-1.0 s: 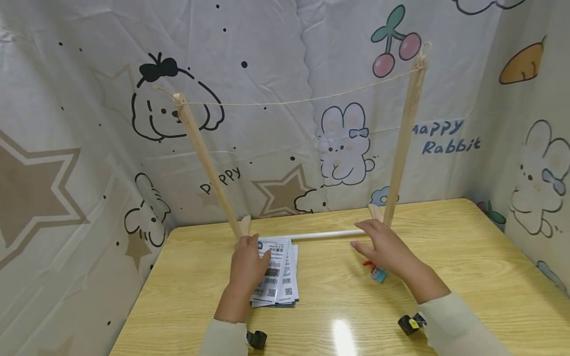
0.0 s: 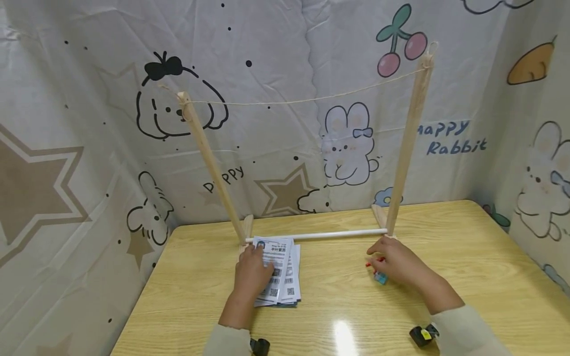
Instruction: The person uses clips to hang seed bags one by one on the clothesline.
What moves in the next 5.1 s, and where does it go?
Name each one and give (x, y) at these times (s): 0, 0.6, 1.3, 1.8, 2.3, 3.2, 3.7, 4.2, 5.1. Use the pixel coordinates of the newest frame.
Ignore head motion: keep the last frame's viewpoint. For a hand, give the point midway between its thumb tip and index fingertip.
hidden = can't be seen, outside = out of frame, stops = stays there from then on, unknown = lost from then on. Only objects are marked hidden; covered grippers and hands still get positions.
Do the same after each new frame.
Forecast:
red clip: (371, 264) (373, 262) (374, 261) (374, 261) (369, 259) (370, 256) (368, 256) (364, 251) (365, 250)
left hand: (266, 252) (267, 255) (265, 254) (259, 251) (257, 251) (256, 250) (255, 247) (255, 244) (254, 241)
right hand: (365, 256) (364, 263) (365, 264) (365, 263) (364, 257) (365, 252) (363, 250) (356, 250) (357, 245)

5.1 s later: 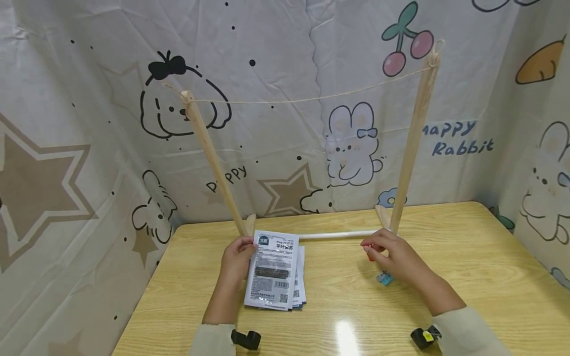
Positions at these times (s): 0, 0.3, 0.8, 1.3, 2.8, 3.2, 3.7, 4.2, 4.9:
white seed packet: (273, 270) (272, 269) (273, 267) (275, 263) (274, 249) (275, 246) (275, 244) (272, 239) (271, 233)
red clip: (369, 251) (370, 253) (371, 249) (372, 246) (369, 230) (368, 226) (368, 222) (365, 216) (360, 205)
left hand: (257, 241) (255, 240) (256, 239) (256, 236) (255, 223) (255, 220) (254, 218) (252, 215) (249, 209)
right hand: (360, 246) (361, 246) (361, 244) (364, 240) (362, 225) (361, 221) (361, 217) (359, 212) (354, 201)

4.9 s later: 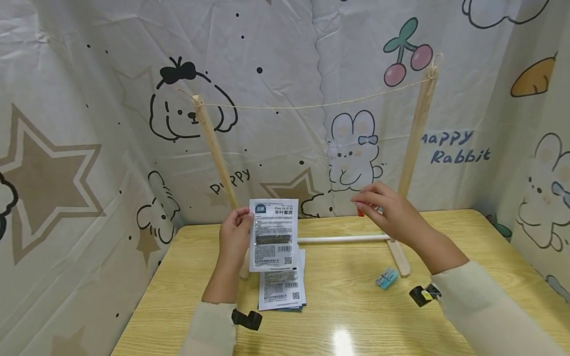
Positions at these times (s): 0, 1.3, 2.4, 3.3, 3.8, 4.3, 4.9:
white seed packet: (273, 234) (268, 228) (264, 222) (261, 219) (258, 216) (255, 212) (251, 207)
red clip: (361, 209) (354, 189) (339, 167) (322, 152) (309, 145) (296, 137) (282, 119)
left hand: (252, 210) (245, 204) (240, 199) (236, 196) (233, 194) (230, 191) (224, 187)
right hand: (355, 204) (347, 186) (333, 173) (318, 159) (307, 151) (294, 143) (279, 125)

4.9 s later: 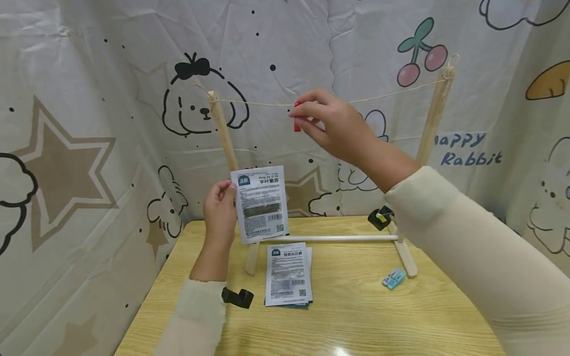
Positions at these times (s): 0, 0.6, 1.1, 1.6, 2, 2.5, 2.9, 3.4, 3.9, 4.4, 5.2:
white seed packet: (261, 204) (259, 200) (257, 196) (257, 191) (257, 187) (256, 182) (255, 179) (254, 173) (254, 167) (254, 164) (253, 161)
red clip: (297, 117) (291, 101) (283, 93) (271, 91) (262, 92) (251, 91) (249, 94) (249, 98) (250, 101) (249, 105) (243, 111)
left hand: (235, 183) (231, 180) (230, 178) (231, 171) (230, 167) (230, 161) (229, 157) (227, 150) (227, 144) (226, 141) (225, 137)
right hand: (294, 123) (288, 102) (282, 90) (270, 87) (259, 88) (247, 88) (244, 90) (242, 91) (244, 92) (243, 97) (237, 102)

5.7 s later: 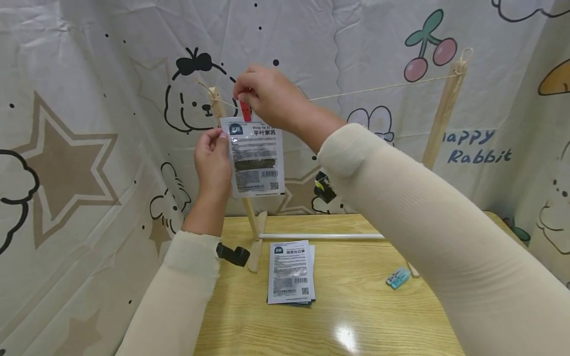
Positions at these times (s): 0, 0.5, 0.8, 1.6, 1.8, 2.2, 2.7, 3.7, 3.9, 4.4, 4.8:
left hand: (227, 133) (227, 131) (225, 130) (224, 130) (222, 131) (221, 134) (219, 139) (223, 145) (224, 146) (231, 149) (235, 150)
right hand: (239, 99) (241, 99) (238, 100) (236, 101) (238, 100) (237, 98) (245, 95) (259, 112) (261, 113) (267, 118) (273, 123)

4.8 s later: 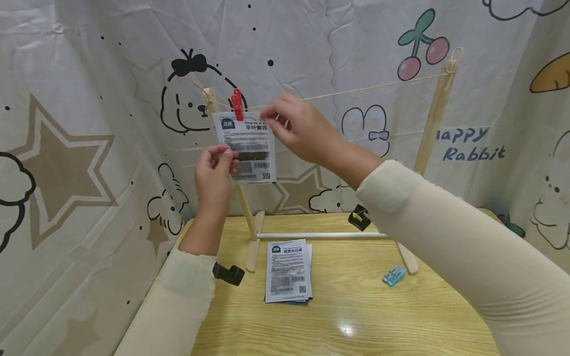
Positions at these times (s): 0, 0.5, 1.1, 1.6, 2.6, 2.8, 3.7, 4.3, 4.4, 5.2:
left hand: (230, 150) (235, 154) (238, 157) (238, 162) (245, 172) (247, 173) (251, 180) (257, 184) (257, 185) (262, 192)
right hand: (267, 122) (275, 129) (285, 137) (292, 144) (308, 156) (312, 157) (323, 165) (329, 171) (330, 173) (339, 183)

